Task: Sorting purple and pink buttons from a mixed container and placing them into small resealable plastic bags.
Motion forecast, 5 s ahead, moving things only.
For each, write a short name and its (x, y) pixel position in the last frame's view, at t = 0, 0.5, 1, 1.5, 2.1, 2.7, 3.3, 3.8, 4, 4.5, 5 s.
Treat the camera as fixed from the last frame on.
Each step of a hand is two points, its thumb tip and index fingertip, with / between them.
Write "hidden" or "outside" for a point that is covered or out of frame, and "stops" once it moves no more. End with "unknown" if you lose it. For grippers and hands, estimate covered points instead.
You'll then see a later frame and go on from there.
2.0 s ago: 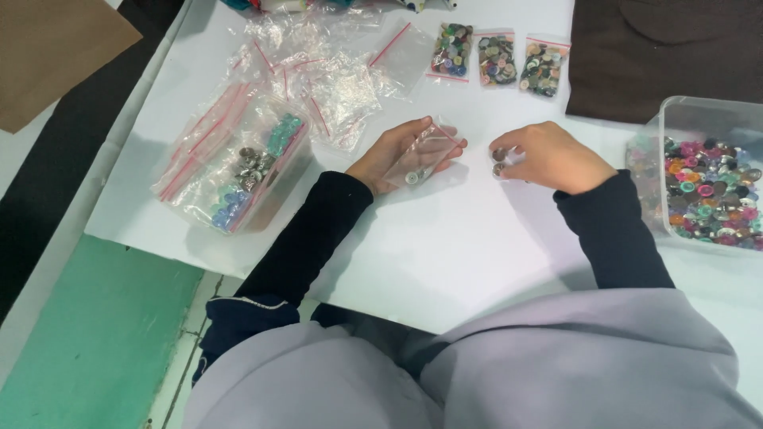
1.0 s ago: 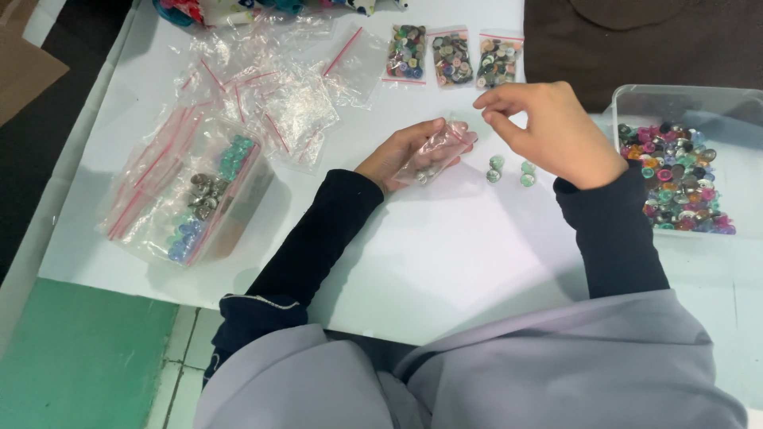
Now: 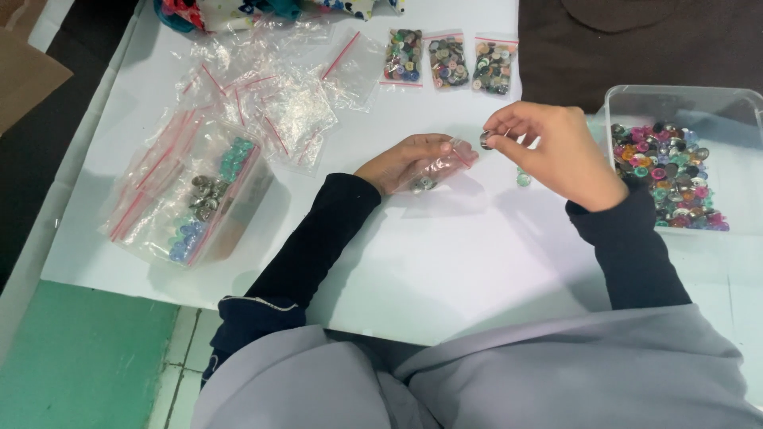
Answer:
small clear zip bag with red seal: (438, 166) (433, 161) (434, 161) (434, 161) (438, 145) (464, 143) (462, 130) (462, 128) (475, 129) (467, 135) (467, 138)
pair of green and silver buttons: (523, 176) (524, 167) (496, 125) (465, 133) hidden hidden hidden hidden hidden hidden hidden
left hand: (453, 139)/(470, 147) (447, 125)/(466, 143) (451, 126)/(466, 141) (454, 127)/(467, 139) (426, 108)/(451, 128) (467, 156)/(468, 145) (470, 155)/(468, 146) (466, 153)/(462, 150) (466, 144)/(466, 140) (460, 143)/(464, 141) (460, 146)/(461, 148)
right hand: (492, 139)/(488, 127) (525, 168)/(517, 150) (496, 135)/(491, 120) (474, 131)/(462, 120) (456, 147)/(453, 133) (491, 127)/(481, 120) (473, 146)/(473, 136) (474, 144)/(473, 136) (482, 140)/(482, 131) (474, 140)/(469, 132) (480, 133)/(473, 127)

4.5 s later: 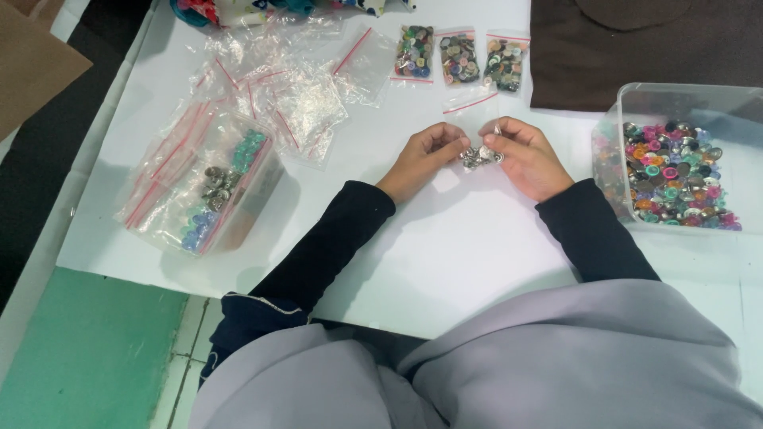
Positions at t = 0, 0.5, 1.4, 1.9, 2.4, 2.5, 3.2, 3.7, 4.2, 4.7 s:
small clear zip bag with red seal: (475, 135) (475, 138) (462, 164) (467, 165) (417, 172) (400, 170) (180, 198) (207, 193) (196, 198) (185, 203)
left hand: (467, 143)/(471, 141) (467, 146)/(468, 148) (450, 126)/(452, 139) (455, 129)/(452, 142) (384, 143)/(392, 156) (382, 156)/(373, 152) (149, 211)/(109, 187) (191, 221)/(182, 218) (210, 188)/(208, 181) (407, 158)/(407, 152)
right hand: (481, 140)/(477, 131) (488, 132)/(481, 127) (483, 136)/(490, 147) (487, 130)/(490, 145) (438, 181)/(437, 175) (419, 178)/(413, 178) (186, 195)/(192, 192) (203, 196)/(185, 181) (213, 167)/(201, 148) (423, 158)/(422, 143)

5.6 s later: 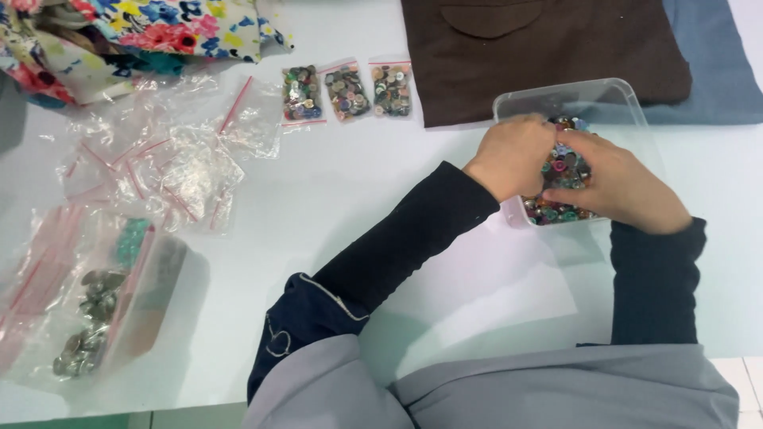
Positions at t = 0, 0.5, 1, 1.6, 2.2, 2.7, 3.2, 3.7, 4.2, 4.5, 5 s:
orange button: hidden hidden hidden hidden hidden hidden hidden (548, 146) (497, 167) (470, 178) (429, 195)
left hand: (537, 182)/(545, 147) (531, 172)/(534, 165) (552, 121)/(560, 117) (533, 154)/(539, 147) (519, 152)/(526, 158) (524, 185)/(522, 159) (539, 171)/(523, 165) (540, 148)/(554, 130) (471, 147)/(478, 142) (389, 193)/(387, 184) (395, 196)/(399, 187)
right hand: (543, 198)/(545, 135) (530, 189)/(537, 167) (563, 138)/(560, 122) (547, 165)/(545, 152) (552, 165)/(545, 161) (534, 210)/(534, 188) (528, 190)/(525, 184) (536, 154)/(543, 149) (513, 165)/(519, 157) (440, 209)/(435, 202) (428, 199)/(424, 188)

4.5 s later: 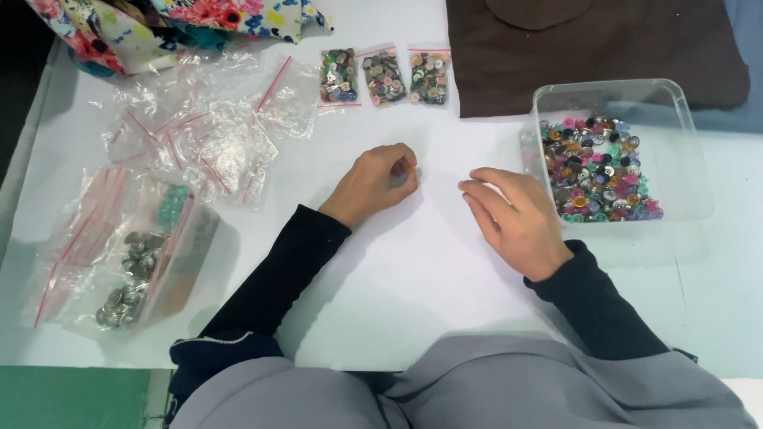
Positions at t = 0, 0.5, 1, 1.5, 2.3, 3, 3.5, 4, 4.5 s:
orange button: (499, 166) (455, 181) (461, 174) (460, 168) (447, 171) stops
orange button: hidden hidden hidden hidden hidden hidden (499, 102) (345, 162) (351, 172)
orange button: hidden hidden hidden hidden hidden hidden (583, 134) (404, 192) (387, 168)
left hand: (415, 175)/(413, 166) (420, 180)/(425, 171) (421, 180)/(425, 166) (419, 177)/(421, 162) (552, 147)/(559, 141) (569, 151)/(563, 171) (500, 111)/(504, 95) (347, 168)/(349, 158) (357, 180)/(358, 171)
right hand: (467, 193)/(463, 186) (454, 185)/(450, 174) (460, 180)/(455, 167) (457, 174)/(455, 162) (610, 153)/(589, 146) (568, 179)/(578, 176) (584, 140)/(586, 132) (408, 197)/(405, 188) (387, 175)/(380, 166)

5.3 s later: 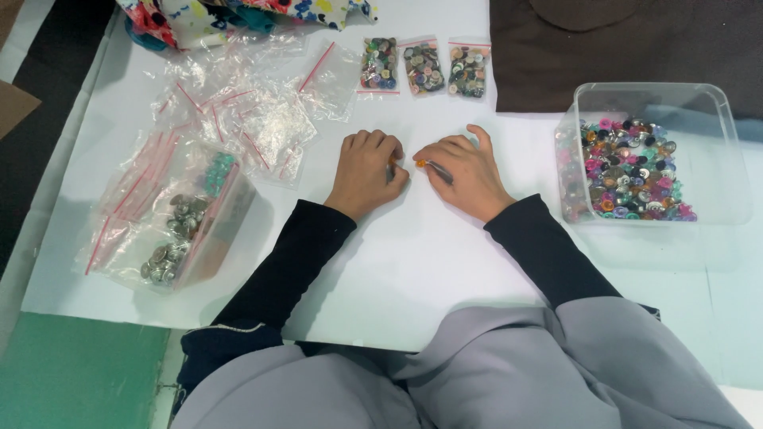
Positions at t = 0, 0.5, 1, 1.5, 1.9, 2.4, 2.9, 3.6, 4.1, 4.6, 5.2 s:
orange button: hidden hidden hidden hidden hidden hidden hidden hidden (618, 132) (617, 125) (616, 116)
left hand: (395, 168)/(397, 160) (412, 151)/(414, 139) (606, 176)/(604, 161) (586, 160)/(585, 168) (585, 159)/(583, 162) (593, 143)/(608, 139) (597, 144)/(601, 153) (585, 147)/(585, 156) (621, 147)/(628, 134) (601, 144)/(603, 143) (611, 129)/(630, 103)
right hand: (425, 165)/(418, 160) (433, 166)/(430, 152) (628, 158)/(626, 125) (570, 189)/(584, 161) (608, 163)/(606, 146) (647, 138)/(629, 130) (674, 136)/(642, 123) (591, 174)/(601, 164) (637, 133)/(650, 109) (607, 168)/(603, 156) (610, 158)/(603, 143)

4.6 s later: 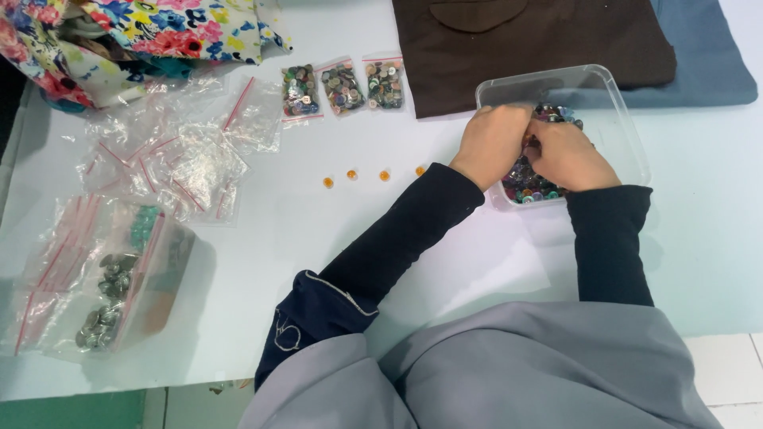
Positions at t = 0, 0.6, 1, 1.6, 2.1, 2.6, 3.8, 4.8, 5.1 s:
orange button: (521, 112) (514, 105) (388, 167) (385, 180) (388, 179) hidden hidden (405, 177) (405, 177)
orange button: hidden hidden hidden (404, 194) (419, 181) hidden hidden hidden hidden
left hand: (518, 130)/(520, 129) (514, 117)/(522, 91) (388, 175)/(389, 166) (383, 188)/(381, 163) (385, 193)/(385, 161) (406, 183)/(414, 173) (462, 128)/(473, 111) (510, 116)/(510, 127) (509, 113)/(511, 119)
right hand: (530, 151)/(526, 141) (527, 142)/(519, 130) (526, 132)/(527, 125) (404, 198)/(402, 188) (416, 185)/(406, 162) (425, 176)/(416, 168) (518, 117)/(505, 108) (531, 152)/(525, 145) (549, 155)/(538, 152)

